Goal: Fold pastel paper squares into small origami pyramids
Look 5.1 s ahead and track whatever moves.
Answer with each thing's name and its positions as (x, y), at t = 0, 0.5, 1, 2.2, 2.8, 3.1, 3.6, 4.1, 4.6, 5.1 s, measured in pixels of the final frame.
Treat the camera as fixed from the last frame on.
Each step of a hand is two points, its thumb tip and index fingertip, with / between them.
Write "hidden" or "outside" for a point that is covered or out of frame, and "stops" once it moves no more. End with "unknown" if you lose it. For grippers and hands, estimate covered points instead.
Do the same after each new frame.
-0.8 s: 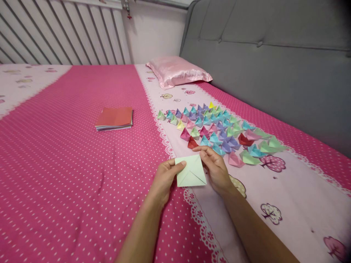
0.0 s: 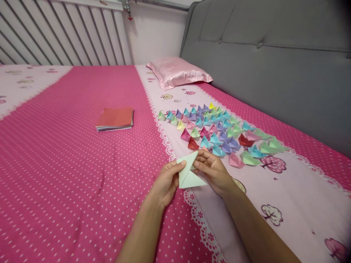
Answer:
light green origami paper: (190, 171) (190, 172) (189, 171) (186, 156) (185, 161) (184, 159) (184, 162) (194, 168) (196, 168) (193, 163)
left hand: (189, 162)/(193, 161) (191, 162)/(192, 159) (194, 163)/(185, 155) (187, 159)/(186, 155) (188, 158)/(190, 158) (188, 158)/(191, 159) (186, 161)/(185, 154) (191, 168)/(196, 164) (190, 169)/(197, 161) (189, 161)/(188, 156)
right hand: (194, 162)/(191, 155) (192, 163)/(192, 160) (191, 160)/(195, 166) (194, 159)/(193, 152) (197, 161)/(191, 159) (194, 161)/(191, 162) (194, 164)/(196, 163) (197, 155)/(201, 169) (203, 150)/(206, 167) (200, 152)/(197, 165)

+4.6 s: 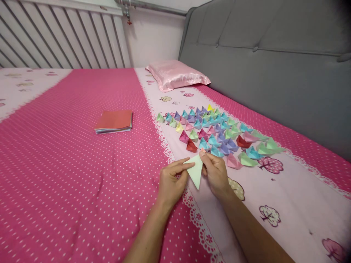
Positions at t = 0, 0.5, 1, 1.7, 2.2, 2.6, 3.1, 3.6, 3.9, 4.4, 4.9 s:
light green origami paper: (195, 169) (191, 165) (189, 164) (193, 167) (184, 162) (192, 164) (195, 166) (196, 168) (196, 169) (197, 168) (196, 177)
left hand: (189, 170)/(195, 163) (187, 163)/(186, 158) (184, 161)/(184, 157) (199, 166)/(195, 156) (185, 164)/(185, 164) (200, 168)/(202, 168) (201, 170)/(198, 179) (204, 175)/(198, 182) (205, 178)/(199, 184) (200, 170)/(199, 167) (197, 167)/(202, 172)
right hand: (201, 152)/(204, 169) (198, 154)/(195, 167) (192, 159)/(190, 162) (196, 162)/(188, 157) (190, 163)/(181, 153) (191, 160)/(190, 145) (197, 155)/(197, 155) (197, 156)/(197, 158) (196, 157)/(197, 159) (198, 155)/(198, 156) (189, 163)/(188, 163)

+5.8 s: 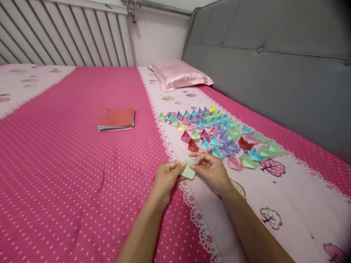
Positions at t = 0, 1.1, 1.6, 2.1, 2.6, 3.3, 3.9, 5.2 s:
light green origami paper: (188, 169) (187, 171) (189, 169) (190, 167) (187, 170) (191, 175) (185, 157) (187, 157)
left hand: (189, 163)/(192, 167) (187, 161)/(191, 168) (192, 164)/(197, 166) (191, 163)/(195, 163) (192, 165)/(191, 170) (198, 172)/(193, 175) (190, 162)/(190, 163) (190, 161)/(189, 163)
right hand: (191, 166)/(196, 165) (186, 171)/(185, 168) (190, 165)/(186, 166) (191, 165)/(193, 162) (191, 168)/(193, 168) (191, 164)/(192, 165) stops

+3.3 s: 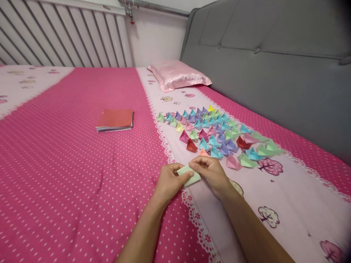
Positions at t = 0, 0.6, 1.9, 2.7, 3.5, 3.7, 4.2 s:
light green origami paper: (189, 175) (183, 157) (185, 157) (188, 160) stops
left hand: (196, 172)/(191, 175) (188, 162)/(188, 163) (188, 161)/(188, 164) (187, 160)/(187, 163) (187, 160)/(184, 157) (188, 162)/(181, 153) (188, 161)/(186, 158)

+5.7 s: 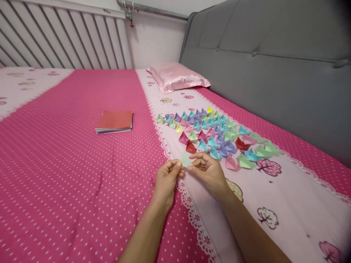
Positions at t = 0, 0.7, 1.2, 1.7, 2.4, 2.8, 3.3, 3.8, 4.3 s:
light green origami paper: (186, 161) (191, 167) (189, 166) (193, 168) (184, 163) (190, 164) (191, 169) (191, 168) (192, 163)
left hand: (184, 162)/(183, 165) (189, 164)/(188, 170) (186, 162)/(187, 167) (192, 163)/(196, 164) (187, 165)/(192, 162) (195, 165)/(196, 167) (201, 171)/(196, 177) (200, 170)/(196, 174) (196, 167)/(193, 172)
right hand: (187, 167)/(190, 158) (193, 161)/(191, 162) (189, 165)/(187, 156) (195, 165)/(187, 160) (190, 164)/(182, 154) (190, 163)/(189, 160) (192, 163)/(194, 168) (191, 162)/(193, 167) (195, 157)/(194, 160)

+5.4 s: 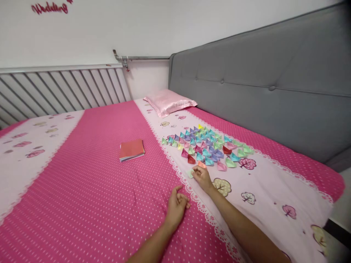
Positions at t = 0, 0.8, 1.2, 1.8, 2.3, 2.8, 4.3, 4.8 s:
light green origami paper: (191, 173) (143, 178) (147, 178) stops
left hand: (188, 193)/(183, 186) (137, 179)/(138, 176) (147, 180)/(148, 177) (147, 179)/(148, 177) (147, 180)/(150, 178) (147, 180)/(149, 178) (147, 180)/(150, 178) (145, 180)/(147, 179)
right hand: (190, 172)/(192, 173) (143, 177)/(142, 178) (149, 178)/(149, 176) (149, 178)/(148, 177) (151, 178)/(150, 178) (151, 178)/(150, 178) (153, 178)/(151, 178) (155, 176)/(153, 176)

